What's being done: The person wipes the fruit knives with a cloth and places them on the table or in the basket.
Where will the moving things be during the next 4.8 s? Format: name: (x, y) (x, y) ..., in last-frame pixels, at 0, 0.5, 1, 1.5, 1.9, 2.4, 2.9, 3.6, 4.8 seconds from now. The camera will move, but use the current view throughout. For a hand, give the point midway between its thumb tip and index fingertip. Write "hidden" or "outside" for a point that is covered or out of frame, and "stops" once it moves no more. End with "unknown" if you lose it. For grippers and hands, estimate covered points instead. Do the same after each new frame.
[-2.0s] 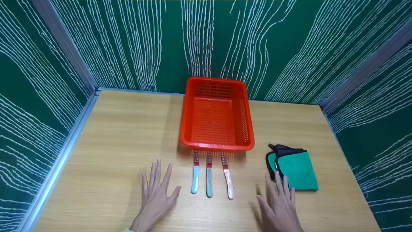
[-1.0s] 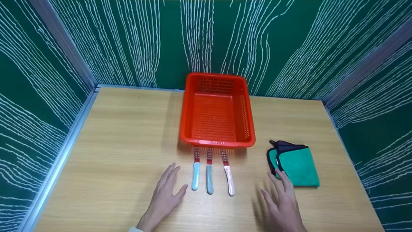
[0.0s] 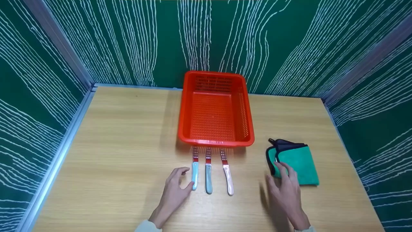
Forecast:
left hand: (200, 174) (205, 173) (205, 174) (204, 174) (202, 175) (200, 176) (196, 179) (192, 180) (192, 178)
right hand: (279, 168) (280, 166) (282, 165) (286, 163) (287, 163) (288, 165) (288, 164) (294, 165) (294, 167)

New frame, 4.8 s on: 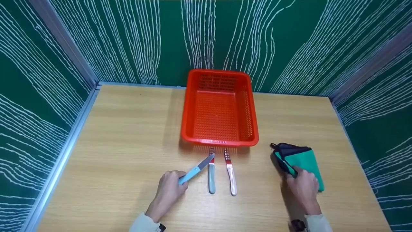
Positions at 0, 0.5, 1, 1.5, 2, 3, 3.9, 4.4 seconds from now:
fruit knife with light blue handle: (196, 169) (198, 170) (200, 169) (201, 170) (199, 177) (205, 170) (212, 169) (217, 169)
green cloth with black trim: (298, 164) (293, 162) (288, 168) (282, 166) (280, 164) (284, 164) (283, 159) (261, 157)
left hand: (195, 177) (198, 177) (199, 175) (200, 176) (201, 175) (204, 169) (208, 168) (214, 168)
right hand: (299, 168) (296, 169) (296, 169) (296, 166) (294, 165) (299, 165) (299, 165) (274, 164)

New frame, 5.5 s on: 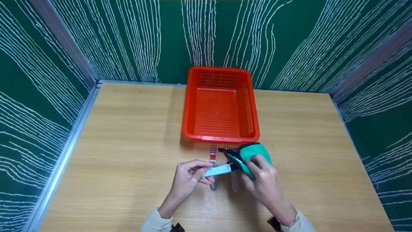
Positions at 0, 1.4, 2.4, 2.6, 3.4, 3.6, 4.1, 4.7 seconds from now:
green cloth with black trim: (250, 157) (242, 159) (250, 156) (251, 156) (272, 157) (268, 156) (242, 154) (247, 155)
right hand: (251, 164) (256, 166) (250, 164) (255, 163) (291, 158) (286, 157) (242, 163) (242, 164)

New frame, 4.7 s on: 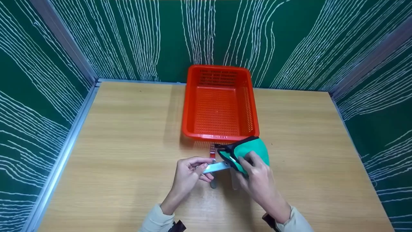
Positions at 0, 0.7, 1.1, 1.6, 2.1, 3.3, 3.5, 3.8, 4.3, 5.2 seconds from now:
green cloth with black trim: (247, 153) (267, 158) (275, 153) (252, 157) (247, 158) (263, 165) (264, 166) (265, 165) (265, 164) (268, 163)
right hand: (242, 162) (283, 154) (294, 152) (264, 158) (240, 167) (273, 160) (275, 160) (276, 159) (277, 159) (285, 158)

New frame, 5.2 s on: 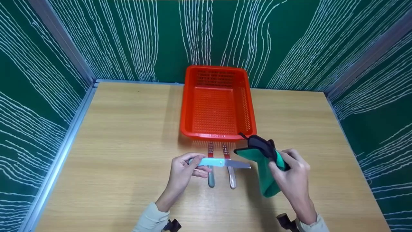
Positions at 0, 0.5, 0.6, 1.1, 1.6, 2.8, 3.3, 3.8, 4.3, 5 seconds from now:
green cloth with black trim: (265, 160) (256, 159) (248, 159) (244, 154) (243, 156) (263, 153) (242, 153) (244, 151) (256, 159) (269, 152)
right hand: (282, 155) (272, 157) (263, 157) (236, 162) (242, 163) (275, 151) (233, 161) (243, 159) (267, 153) (286, 150)

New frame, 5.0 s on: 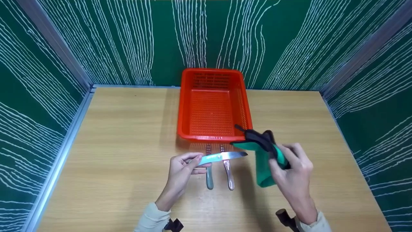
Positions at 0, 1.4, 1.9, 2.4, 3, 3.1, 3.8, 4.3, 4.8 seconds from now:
fruit knife with light blue handle: (218, 157) (220, 159) (218, 158) (222, 159) (218, 162) (219, 162) (222, 160) (218, 154) (214, 144)
green cloth with black trim: (265, 152) (249, 157) (270, 156) (257, 158) (248, 154) (248, 154) (255, 160) (264, 164) (267, 164)
right hand: (282, 150) (257, 155) (288, 151) (271, 154) (239, 164) (240, 164) (262, 159) (272, 157) (278, 157)

